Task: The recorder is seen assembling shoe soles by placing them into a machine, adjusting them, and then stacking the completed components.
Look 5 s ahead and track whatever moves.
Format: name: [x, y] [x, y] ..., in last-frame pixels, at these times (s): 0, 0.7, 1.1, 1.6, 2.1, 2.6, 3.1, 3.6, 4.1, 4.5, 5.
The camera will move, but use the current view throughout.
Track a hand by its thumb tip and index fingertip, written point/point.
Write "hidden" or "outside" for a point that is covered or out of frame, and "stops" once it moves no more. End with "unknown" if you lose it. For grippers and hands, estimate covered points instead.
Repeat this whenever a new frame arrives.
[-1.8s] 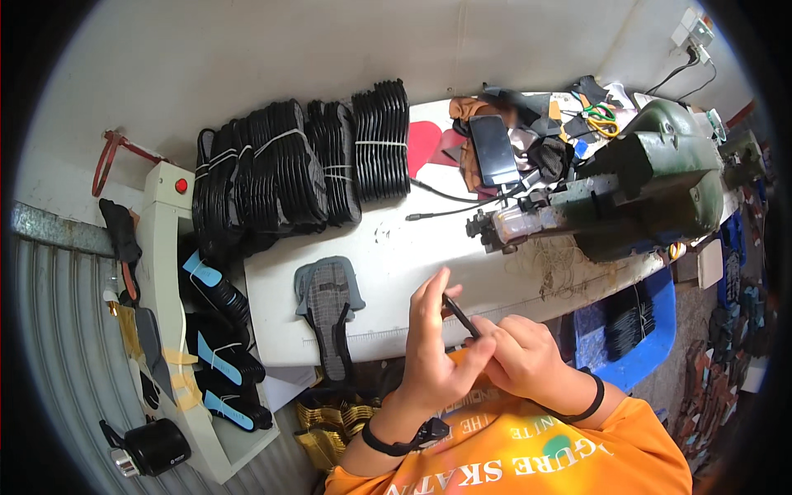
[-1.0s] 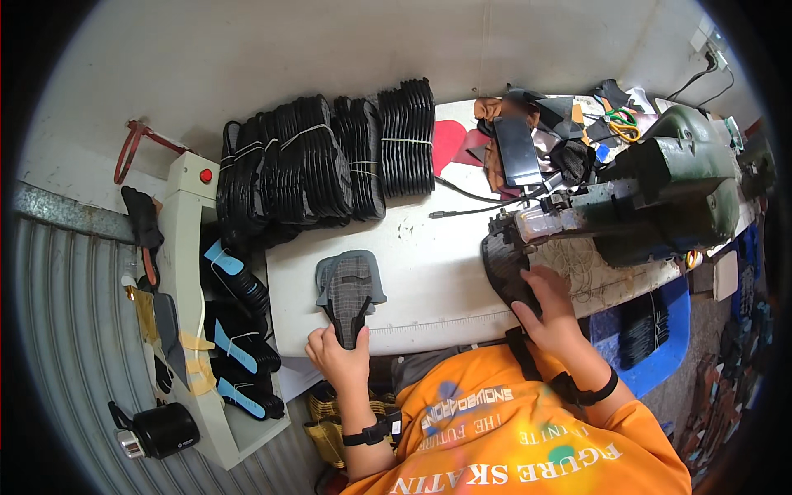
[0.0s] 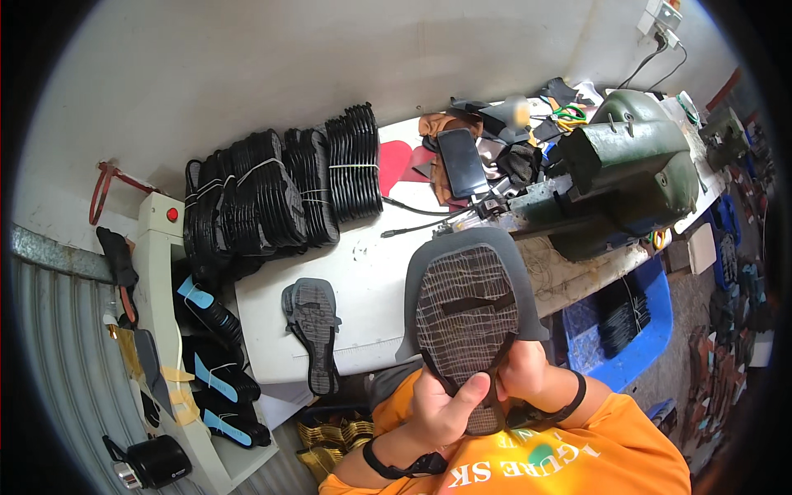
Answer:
grey mesh insole with fabric edge: [468, 324] [464, 330] [467, 330] [439, 348] [456, 319] [461, 240] [472, 197] [471, 181] [449, 178] [440, 185] [434, 200]
left hand: [483, 377]/[491, 351] [438, 358]/[453, 323] [379, 352]/[446, 313] [429, 364]/[471, 344] [441, 358]/[447, 325] [453, 281]/[426, 244] [474, 267]/[487, 190] [467, 249]/[474, 195] [452, 233]/[438, 202] [447, 238]/[416, 222] [443, 246]/[404, 249]
right hand: [502, 316]/[460, 300] [489, 317]/[467, 321] [496, 315]/[470, 312] [475, 329]/[454, 333] [494, 344]/[479, 321] [510, 319]/[500, 289] [503, 301]/[489, 306] [495, 288]/[484, 291] [483, 262]/[492, 288] [486, 251]/[492, 280] [485, 247]/[488, 275]

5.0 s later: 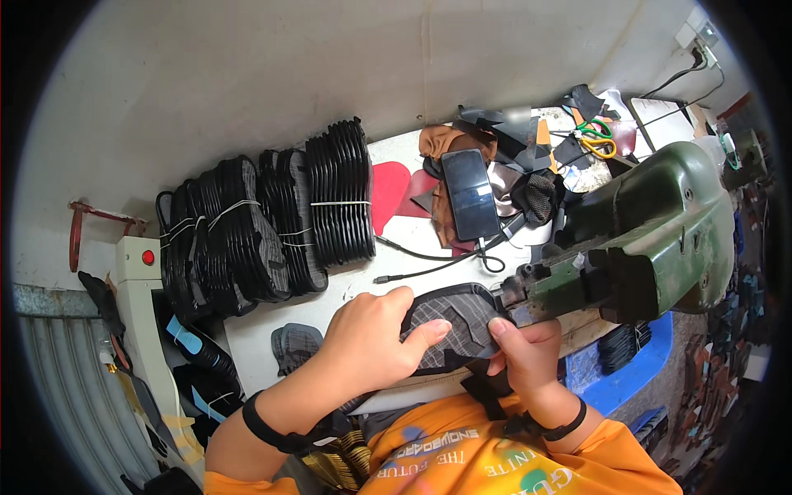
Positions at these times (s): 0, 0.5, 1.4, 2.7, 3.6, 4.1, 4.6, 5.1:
grey mesh insole with fabric edge: [433, 334] [475, 367] [465, 404] [461, 345] [479, 380] [494, 410] stops
grey mesh insole with fabric edge: [301, 346] [301, 346] [301, 346] [302, 364] [448, 446] [442, 454] [446, 442] [449, 449]
left hand: [443, 328]/[398, 324] [476, 346]/[474, 369] [456, 394]/[471, 383] [326, 393]/[287, 386] [421, 428]/[451, 397] [427, 431]/[469, 406] [454, 417]/[467, 396] [442, 425]/[478, 375]
right hand: [491, 321]/[492, 352] [502, 335]/[515, 365] [492, 370]/[494, 393] [481, 368]/[482, 345] [490, 400]/[474, 392] [504, 405]/[464, 418] [472, 435]/[460, 406] [482, 416]/[459, 404]

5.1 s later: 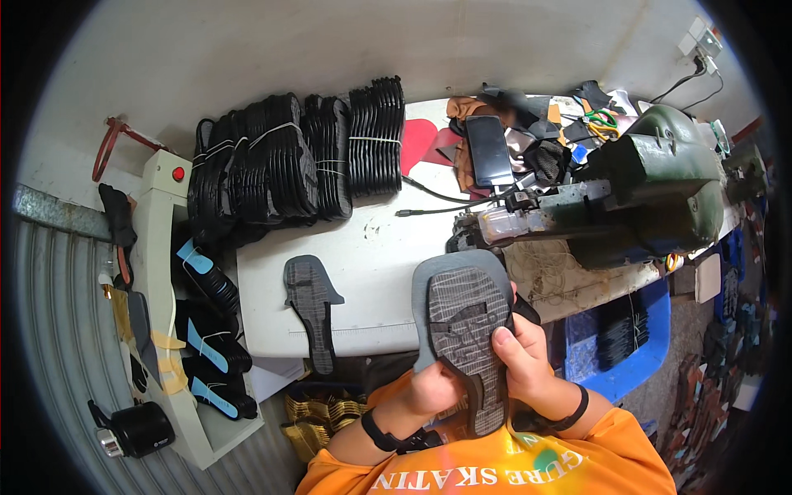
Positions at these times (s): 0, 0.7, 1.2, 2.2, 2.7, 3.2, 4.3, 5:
grey mesh insole with fabric edge: [470, 337] [479, 290] [492, 228] [484, 193] [470, 190] [481, 212] [488, 229] [467, 339]
left hand: [456, 334]/[492, 291] [440, 335]/[459, 299] [485, 260]/[459, 191] [486, 229]/[492, 186] [472, 223]/[451, 202] [479, 239]/[438, 237] [472, 208]/[477, 244] [443, 349]/[438, 258]
right hand: [496, 333]/[472, 322] [497, 336]/[493, 325] [540, 305]/[513, 284] [505, 266]/[500, 283] [501, 244]/[501, 275] [506, 243]/[506, 273] [514, 237]/[522, 276] [494, 318]/[474, 338]

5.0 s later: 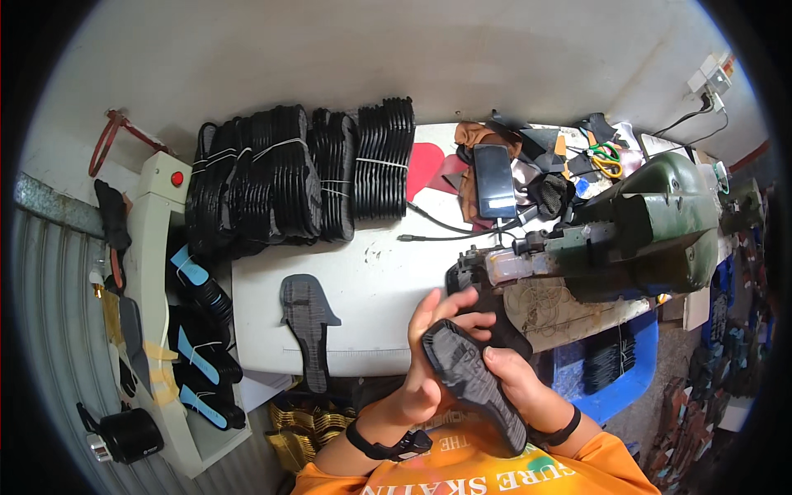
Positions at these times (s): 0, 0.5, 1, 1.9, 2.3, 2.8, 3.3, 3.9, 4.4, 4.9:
grey mesh insole with fabric edge: [474, 381] [463, 345] [482, 310] [511, 331] [530, 344] [530, 344] hidden hidden hidden hidden
grey mesh insole with fabric edge: [308, 324] [308, 324] [307, 320] [478, 369] [474, 372] [466, 363] [471, 364] [475, 335] [485, 280] [483, 275]
left hand: [448, 386]/[445, 296] [372, 338]/[348, 315] [326, 343]/[295, 335] [454, 382]/[477, 347] [465, 376]/[480, 349] [472, 380]/[476, 347] [425, 367]/[477, 337] [468, 328]/[452, 277] [500, 289]/[537, 213] [496, 283]/[519, 227]
right hand: [491, 351]/[470, 369] [489, 383]/[494, 332] [487, 355]/[491, 332] [504, 372]/[487, 357] [506, 368]/[476, 345] [495, 367]/[479, 354] [495, 363]/[477, 351] [499, 384]/[495, 344] [515, 317]/[505, 325] [506, 328]/[496, 335]

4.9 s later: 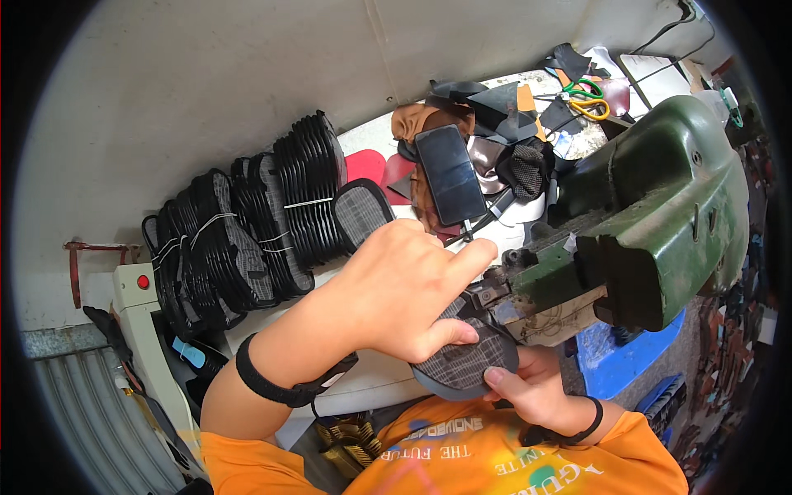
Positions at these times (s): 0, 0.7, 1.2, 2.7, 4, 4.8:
grey mesh insole with fabric edge: [443, 324] [420, 317] [434, 336] [444, 372] hidden hidden
stack of black insoles: hidden hidden hidden hidden [437, 348] [415, 383]
left hand: [459, 333]/[479, 254] [435, 300]/[413, 269] [438, 325]/[394, 325] [411, 367]/[435, 380] [388, 372]/[375, 351] [360, 397]/[372, 380]
right hand: [484, 371]/[476, 377] [476, 323]/[476, 353] [483, 316]/[487, 350] [478, 408]/[485, 363] [466, 382]/[473, 357] [471, 369]/[456, 353]

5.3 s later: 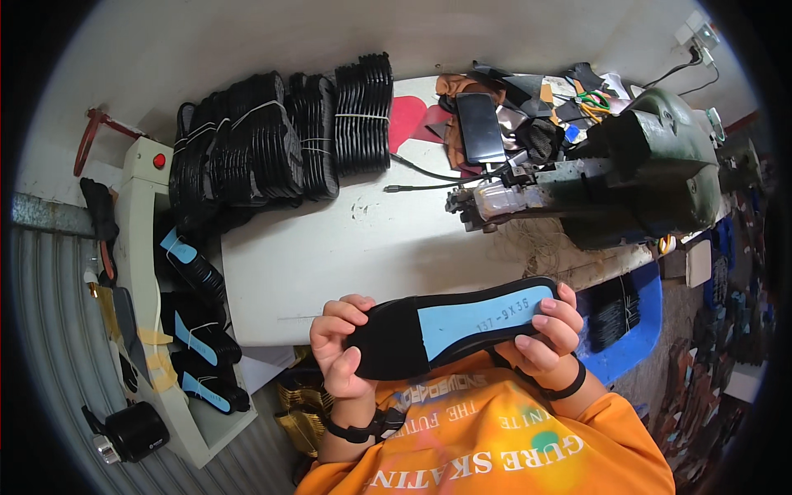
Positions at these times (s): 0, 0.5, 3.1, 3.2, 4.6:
stack of black insoles: [448, 329] [380, 297] [344, 290] [368, 308] [313, 319]
white elastic string: hidden hidden [449, 311] [441, 312] [334, 303]
left hand: [355, 356]/[348, 329] [397, 333]/[414, 306] [365, 340]/[390, 330] [356, 334]/[385, 313] [314, 344]/[337, 305]
right hand: [508, 338]/[517, 341] [457, 347]/[448, 309] [455, 310]/[479, 336] [455, 308]/[478, 336] [389, 372]/[351, 338]

